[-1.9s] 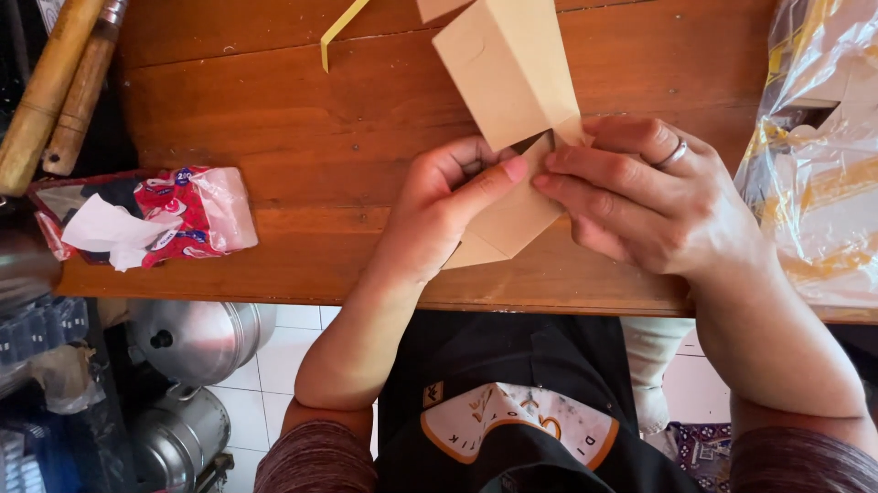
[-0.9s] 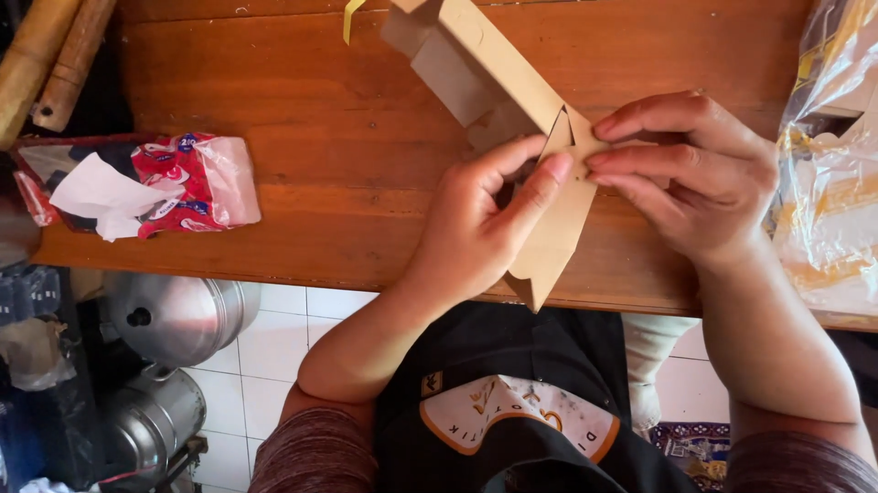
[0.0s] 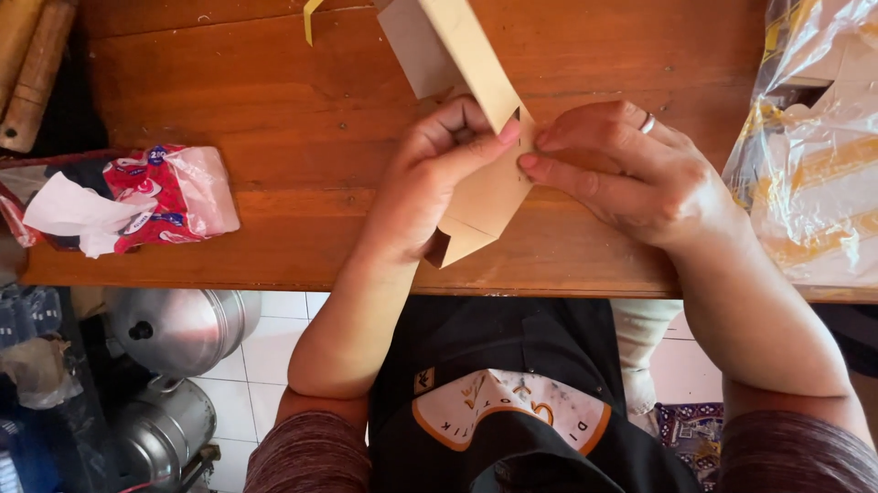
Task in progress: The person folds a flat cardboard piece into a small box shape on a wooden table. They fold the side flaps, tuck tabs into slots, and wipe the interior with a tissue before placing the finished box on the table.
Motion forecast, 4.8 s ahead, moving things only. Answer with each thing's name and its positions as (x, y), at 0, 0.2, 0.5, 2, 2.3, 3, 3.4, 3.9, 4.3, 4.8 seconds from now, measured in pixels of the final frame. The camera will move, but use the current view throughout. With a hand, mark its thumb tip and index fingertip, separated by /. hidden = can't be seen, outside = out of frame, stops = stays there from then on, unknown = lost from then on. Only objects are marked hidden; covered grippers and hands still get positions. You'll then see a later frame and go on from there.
brown cardboard box: (483, 137) (487, 119) (489, 109) (465, 172) (456, 171) (617, 128) (583, 182) (550, 138) (540, 138) (526, 166)
left hand: (513, 131)/(493, 149) (527, 130)/(523, 146) (504, 116)/(509, 91) (549, 142)/(549, 111) (546, 148)/(533, 108) (490, 133)/(534, 105) (563, 152)/(551, 105) (564, 124)/(548, 125) (533, 104)/(535, 129) (513, 103)/(519, 120)
right hand: (552, 166)/(528, 157) (528, 156)/(534, 137) (531, 218)/(537, 98) (574, 114)/(596, 98) (563, 135)/(570, 114) (763, 56)/(672, 54) (621, 97)/(597, 80) (585, 173)/(597, 95) (581, 160)/(576, 107) (586, 140)/(576, 75)

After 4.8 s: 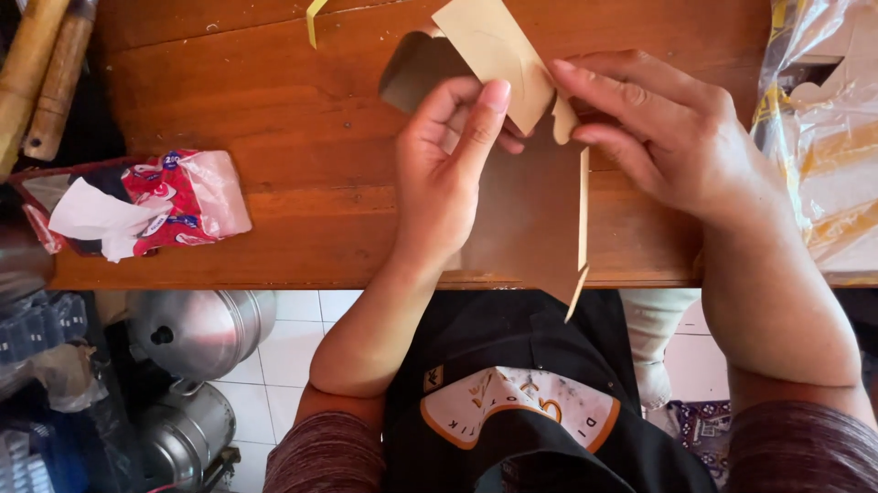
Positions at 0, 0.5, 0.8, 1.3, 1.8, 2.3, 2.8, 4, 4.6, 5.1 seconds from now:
brown cardboard box: (519, 157) (512, 146) (508, 138) (505, 134) (498, 139) (483, 134) (457, 134) (464, 123) (471, 124) (444, 124)
left hand: (501, 95)/(509, 112) (532, 121)/(525, 127) (547, 144)/(537, 157) (552, 144)/(537, 163) (540, 150)/(537, 135) (535, 154)/(522, 175) (547, 157)/(562, 112) (534, 141)/(521, 141) (537, 145)/(528, 144) (519, 143)/(518, 120)
right hand: (579, 129)/(564, 65) (577, 152)/(584, 115) (577, 124)/(597, 96) (561, 100)/(580, 79) (563, 105)/(579, 88) (557, 115)/(564, 112) (572, 86)/(601, 51) (552, 107)/(561, 65) (555, 113)/(574, 69) (549, 113)/(559, 66)

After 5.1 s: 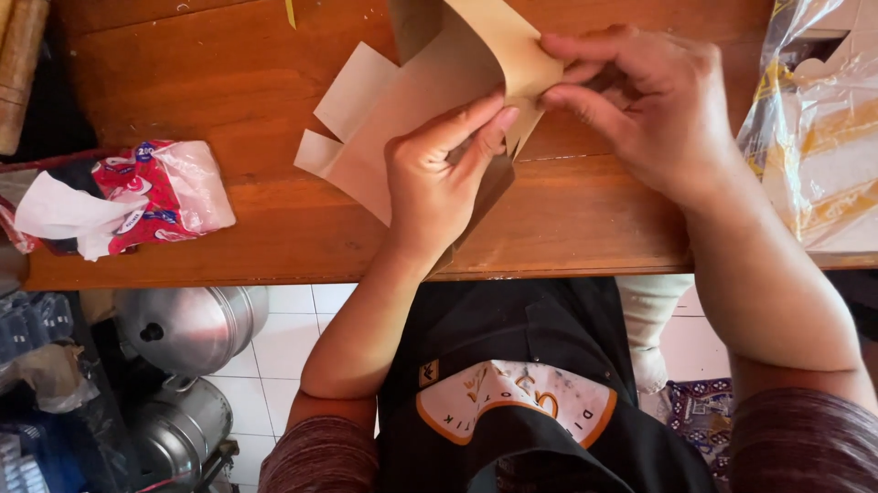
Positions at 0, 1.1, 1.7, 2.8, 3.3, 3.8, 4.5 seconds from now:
brown cardboard box: (432, 107) (440, 122) (416, 102) (474, 83) (524, 133) (514, 43) (494, 46)
left hand: (512, 126)/(511, 101) (535, 146)/(547, 135) (567, 186)/(528, 116) (331, 135)/(239, 10) (392, 153)/(414, 122) (422, 90)/(381, 68) (391, 86)/(387, 120)
right hand: (544, 93)/(554, 42) (570, 117)/(568, 91) (592, 28)/(591, 36) outside (594, 89)/(574, 81) (579, 24)/outside outside

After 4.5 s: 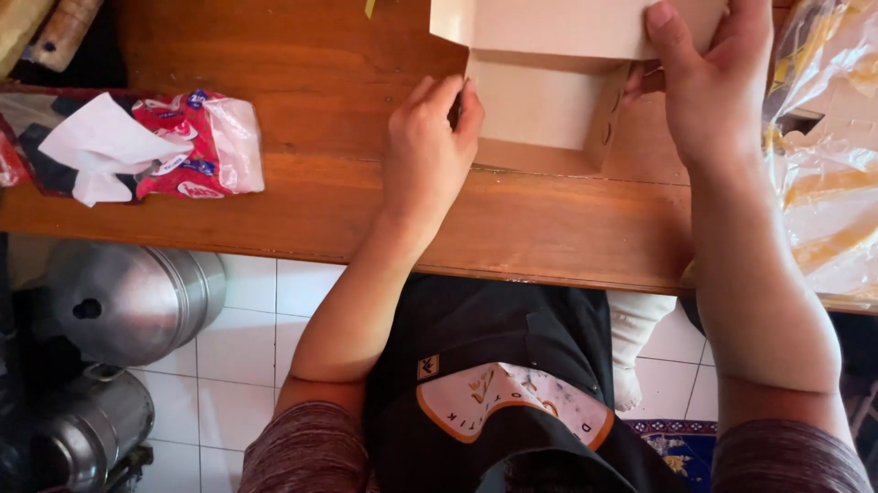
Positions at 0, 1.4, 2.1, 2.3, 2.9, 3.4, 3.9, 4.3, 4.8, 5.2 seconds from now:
brown cardboard box: (556, 75) (457, 39) (457, 39) (457, 39) (578, 58) (528, 41) (587, 61) (556, 67) (542, 62) (515, 52)
white tissue: (107, 147) (329, 152) (553, 164) (575, 122) (532, 153) (531, 149) (543, 112) (571, 111) (517, 121) (503, 175)
left hand: (465, 91)/(455, 120) (275, 194)/(335, 216) (554, 172)/(562, 155) (471, 159)/(477, 122) (484, 122)/(483, 80) (483, 103)/(481, 59) (522, 136)/(520, 78) (502, 120)/(503, 77) (519, 178)/(523, 103) (504, 119)/(507, 72)
right hand: (656, 7)/outside (325, 231)/(350, 249) (555, 172)/(570, 135) (590, 115)/(595, 94) (530, 188)/(526, 174) (545, 193)/(536, 174) (544, 146)/(552, 143) (570, 158)/(572, 161) (528, 151)/(521, 158) (506, 168)/(523, 181)

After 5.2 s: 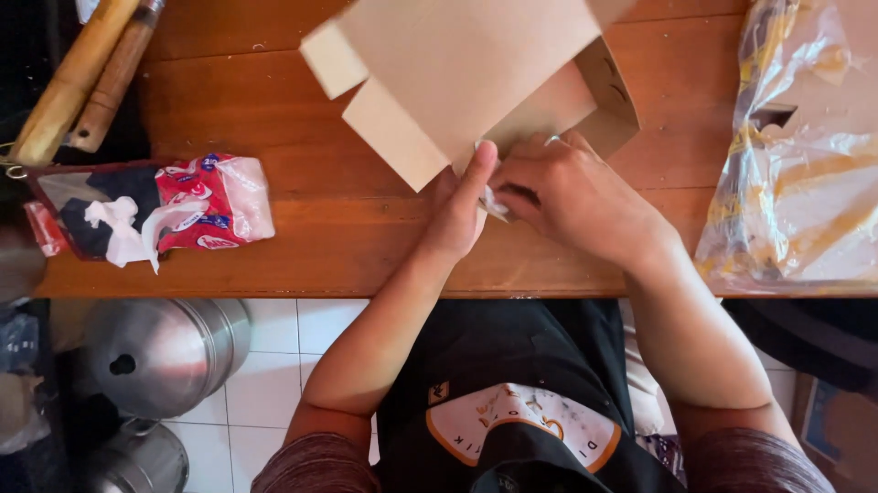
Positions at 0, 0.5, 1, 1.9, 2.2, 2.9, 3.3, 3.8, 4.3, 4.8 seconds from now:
brown cardboard box: (487, 89) (484, 80) (527, 128) (524, 145) (489, 109) (470, 138) (454, 140) (390, 155) (385, 179) (382, 178)
white tissue: (491, 199) (532, 93) (568, 80) (492, 59) (426, 154) (366, 151) (350, 154) (345, 195) (346, 221) (347, 144)
left hand: (486, 148)/(485, 105) (510, 164)/(483, 108) (469, 147)/(488, 140) (442, 137)/(473, 107) (391, 131)/(434, 114) (373, 154)/(400, 128) (359, 161)/(373, 123) (303, 177)/(309, 169) (308, 234)/(307, 221) (296, 241)/(315, 217)
right hand: (492, 192)/(510, 203) (540, 98)/(541, 91) (563, 95)/(565, 82) (496, 72)/(490, 75) (438, 153)/(425, 152) (386, 166)/(379, 158) (374, 164)/(358, 151) (359, 189)/(359, 184) (350, 214)/(352, 205) (338, 148)/(357, 127)

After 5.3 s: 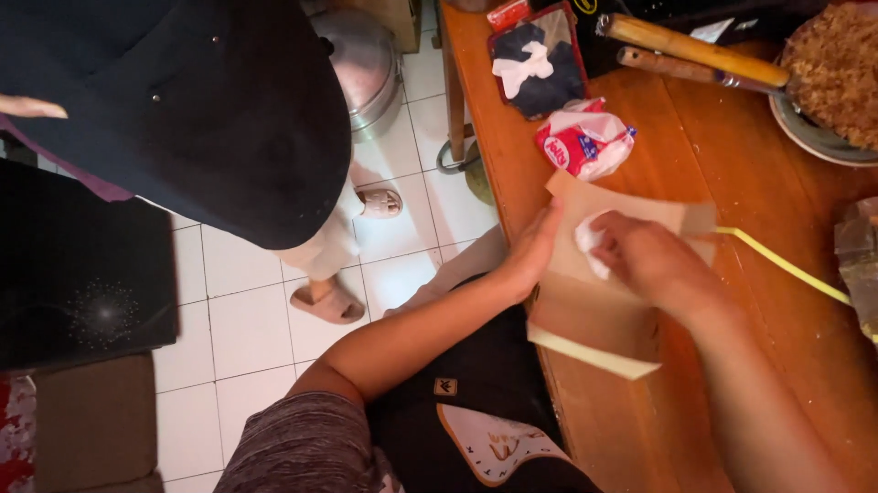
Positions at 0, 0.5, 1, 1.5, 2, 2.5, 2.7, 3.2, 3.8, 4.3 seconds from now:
brown cardboard box: (610, 281) (629, 284) (672, 327) (714, 362) (687, 361) (721, 389) (705, 395) (719, 396) (736, 382) (720, 370)
white tissue: (593, 242) (756, 293) (831, 329) (802, 396) (690, 291) (688, 406) (740, 359) (629, 197) (636, 201) (636, 201)
left hand: (557, 204)/(568, 209) (593, 218)/(589, 230) (674, 242)/(656, 232) (736, 272)/(717, 272) (705, 257)/(696, 277) (731, 292)/(727, 297) (728, 299)/(720, 296) (717, 312)/(712, 292) (727, 306)/(770, 292) (723, 306)/(759, 273)
right hand: (601, 257)/(598, 247) (766, 304)/(757, 322) (869, 339)/(862, 342) (822, 409)/(818, 415) (707, 312)/(704, 311) (712, 412)/(704, 417) (749, 376)/(752, 376) (643, 239)/(644, 226) (798, 434)/(827, 445) (793, 424)/(828, 437)

